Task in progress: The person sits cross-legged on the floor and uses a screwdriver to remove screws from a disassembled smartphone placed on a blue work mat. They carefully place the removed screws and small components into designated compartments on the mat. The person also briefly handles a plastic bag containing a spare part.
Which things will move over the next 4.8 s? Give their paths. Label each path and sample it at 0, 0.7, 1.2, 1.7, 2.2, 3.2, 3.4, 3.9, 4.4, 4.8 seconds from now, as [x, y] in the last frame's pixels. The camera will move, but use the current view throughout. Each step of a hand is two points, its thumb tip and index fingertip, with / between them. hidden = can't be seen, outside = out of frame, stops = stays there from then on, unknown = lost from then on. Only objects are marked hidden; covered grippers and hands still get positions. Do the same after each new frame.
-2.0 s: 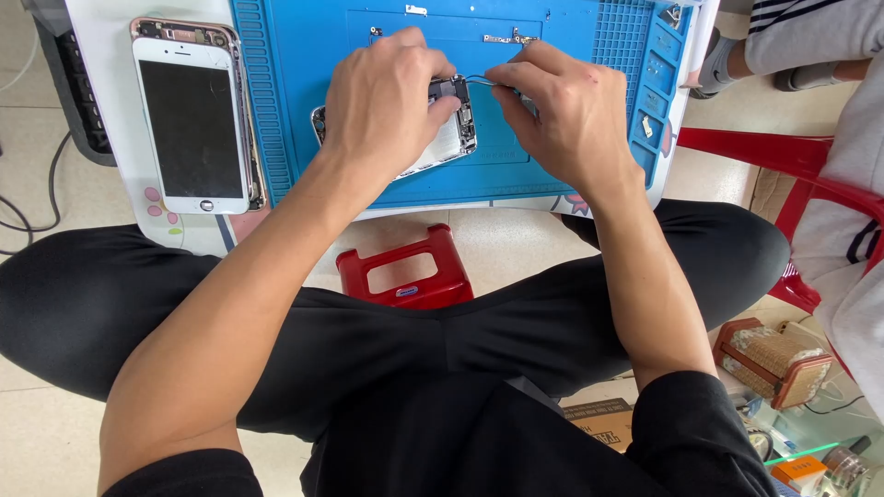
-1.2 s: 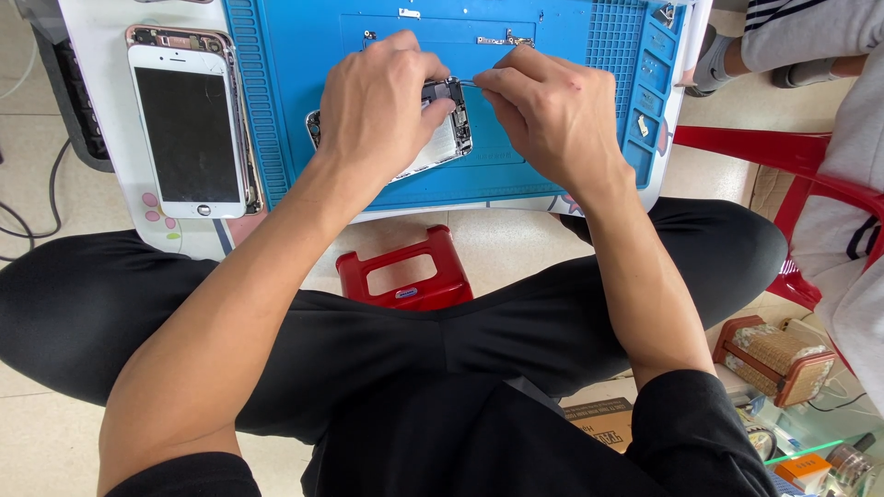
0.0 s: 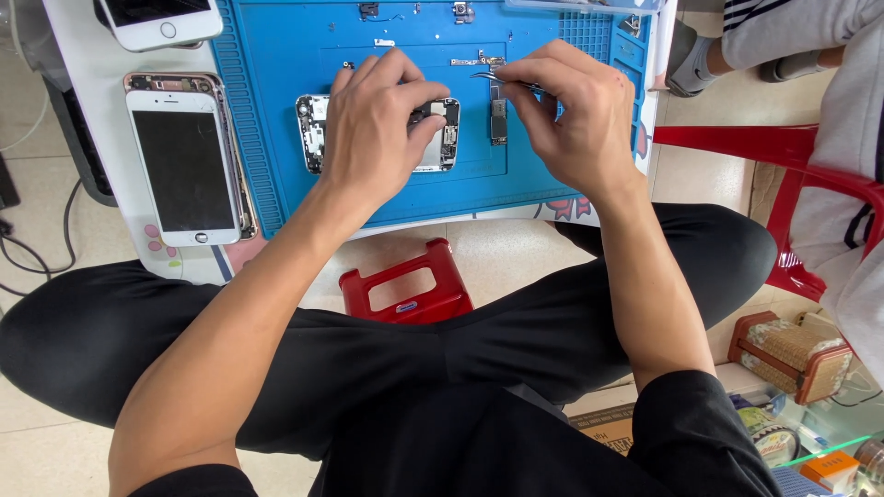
curved metal tweezers: [529, 88] [534, 115] [528, 122] [527, 121] [547, 97] [554, 135] [549, 139] [543, 143] [549, 135] [611, 72]
left hand: [444, 124]/[443, 89] [448, 121]/[443, 92] [472, 113]/[466, 105] [473, 100]/[463, 108] [472, 95]/[463, 94] [478, 107]/[474, 102] [479, 109]/[473, 102] [480, 112]/[475, 107] [480, 125]/[478, 87] [443, 105]/[441, 106]
right hand: [505, 78]/[500, 77] [507, 111]/[499, 105] [497, 120]/[490, 113] [498, 118]/[487, 113] [567, 90]/[538, 86] [519, 128]/[505, 118] [513, 131]/[501, 125] [508, 133]/[496, 132] [517, 129]/[504, 123] [585, 61]/[571, 54]

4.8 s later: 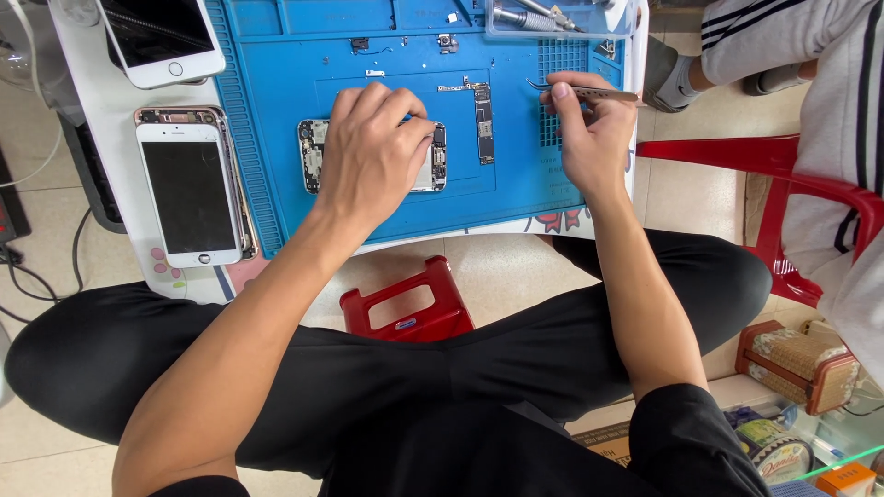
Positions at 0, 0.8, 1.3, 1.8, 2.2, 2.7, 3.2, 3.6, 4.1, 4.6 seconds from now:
curved metal tweezers: [586, 92] [583, 103] [583, 123] [568, 126] [561, 114] stops
silver precision screwdriver: hidden hidden hidden hidden hidden outside outside [527, 79] [487, 105] [463, 106]
left hand: [429, 128]/[428, 128] [405, 125]/[412, 142] [424, 125]/[419, 125] [421, 140]/[405, 129] [404, 126]/[403, 134] [405, 117]/[399, 133] [412, 116]/[402, 122] [415, 119]/[403, 121] stops
right hand: [559, 84]/[547, 77] [556, 91]/[545, 88] [576, 103]/[562, 95] [575, 126]/[561, 107] [582, 108]/[568, 86] outside outside [510, 89]/[515, 77] [463, 114]/[473, 102] [449, 116]/[454, 104]

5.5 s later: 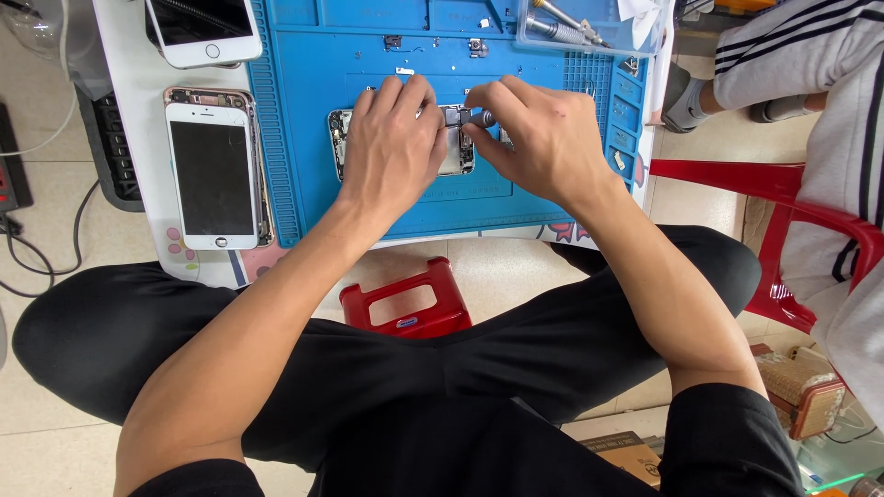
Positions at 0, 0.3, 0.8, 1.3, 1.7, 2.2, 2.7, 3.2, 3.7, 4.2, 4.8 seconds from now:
silver precision screwdriver: [485, 119] [471, 121] [475, 118] [474, 119] [471, 114] [466, 115] [470, 115] [492, 115] [516, 98] [530, 91] [658, 6]
left hand: [441, 121]/[431, 120] [439, 119]/[429, 123] [436, 119]/[427, 121] [439, 119]/[436, 112] [440, 119]/[436, 104] [441, 122]/[439, 107] [441, 119]/[440, 109] [442, 120]/[439, 101] [440, 125]/[448, 104] [454, 133]/[451, 121] [442, 118]/[446, 121]
right hand: [466, 118]/[474, 105] [468, 106]/[470, 114] [481, 96]/[492, 108] [501, 113]/[481, 94] [469, 104]/[471, 98] [483, 103]/[471, 104] [482, 109]/[476, 100] [486, 114]/[485, 102] [500, 103]/[520, 88] [511, 93]/[530, 82] outside

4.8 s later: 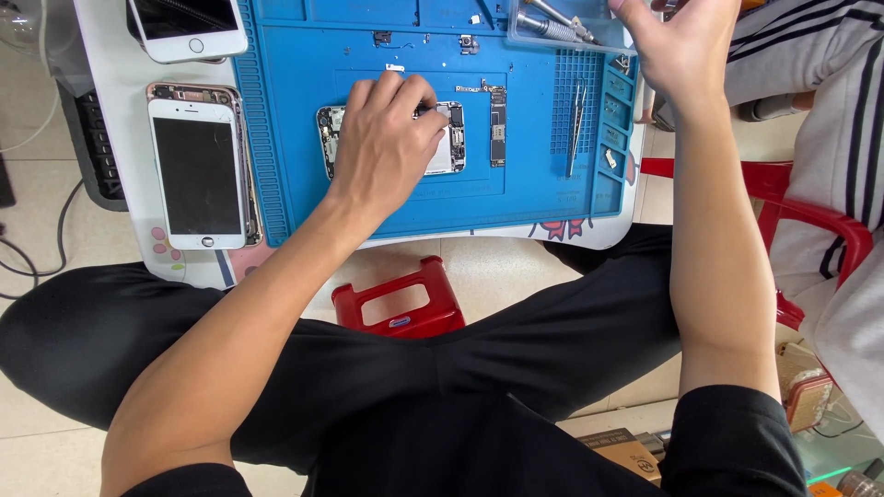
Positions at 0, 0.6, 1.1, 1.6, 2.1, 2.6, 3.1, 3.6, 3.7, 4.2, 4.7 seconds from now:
curved metal tweezers: [576, 130] [576, 130] [575, 129] [592, 118] [552, 110] [489, 124] stops
silver precision screwdriver: [649, 6] [592, 1] [601, 21] stops
right hand: outside [599, 4]/outside [563, 120]/[590, 132] [586, 107]/[607, 91] [526, 111]/[517, 98] [476, 124]/[483, 122] [468, 123]/[479, 121] [466, 122]/[480, 119] [470, 120]/[482, 118] stops

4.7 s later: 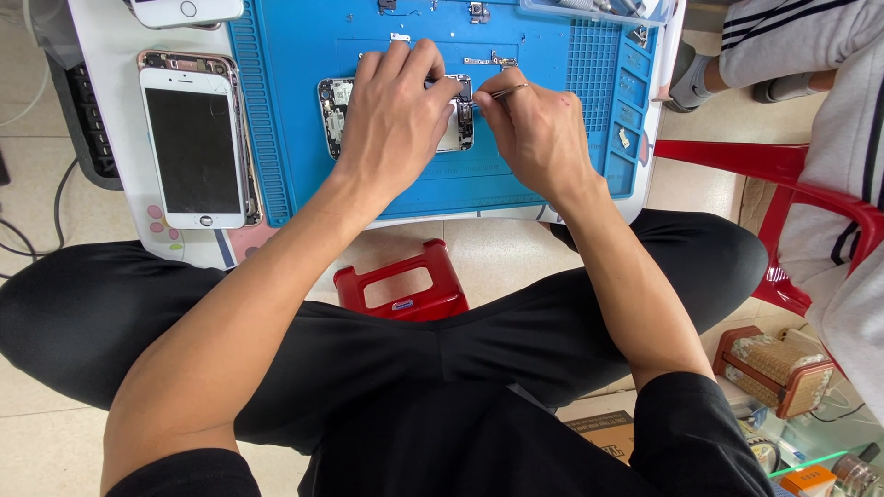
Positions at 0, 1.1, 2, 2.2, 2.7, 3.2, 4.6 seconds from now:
curved metal tweezers: [493, 95] [581, 62] [550, 111] [552, 112] [576, 109] [596, 77] [516, 112]
left hand: [446, 96]/[448, 88] [479, 78]/[472, 72] [484, 86]/[477, 79] [482, 88]/[477, 79] [485, 116]/[476, 83] [444, 92]/[443, 82] [441, 98]/[427, 93]
right hand: [483, 96]/[493, 95] [566, 54]/[552, 54] [506, 102]/[512, 97] [504, 104]/[511, 97] [531, 100]/[533, 92] [569, 66]/[562, 66] [483, 107]/[484, 102]

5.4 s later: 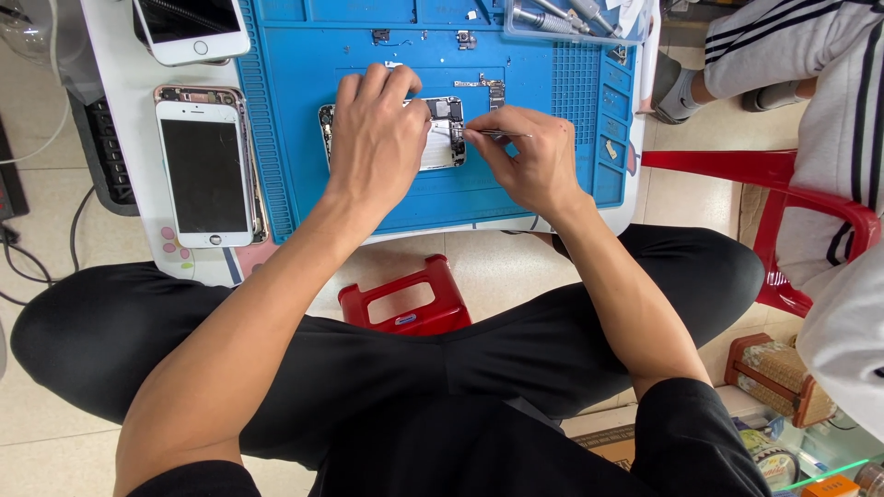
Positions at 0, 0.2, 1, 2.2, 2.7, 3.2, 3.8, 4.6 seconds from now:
curved metal tweezers: [497, 134] [544, 125] [668, 62] [493, 128] [477, 125] [474, 107] [477, 101] [539, 97]
small black speaker module: [441, 109] [441, 109] [441, 109] [441, 109] [441, 111] [433, 111] [438, 112] [477, 104]
left hand: [419, 113]/[417, 119] [412, 106]/[414, 116] [436, 120]/[420, 110] [436, 123]/[398, 113] [424, 128]/[409, 110] [425, 126]/[416, 111] [432, 136]/[432, 108] [468, 125]/[468, 111]
right hand: [470, 130]/[472, 133] [506, 120]/[507, 121] [657, 52]/[652, 55] [467, 126]/[466, 121] [460, 135]/[448, 129] [452, 116]/[444, 111] [450, 112]/[449, 107] [502, 100]/[503, 78]

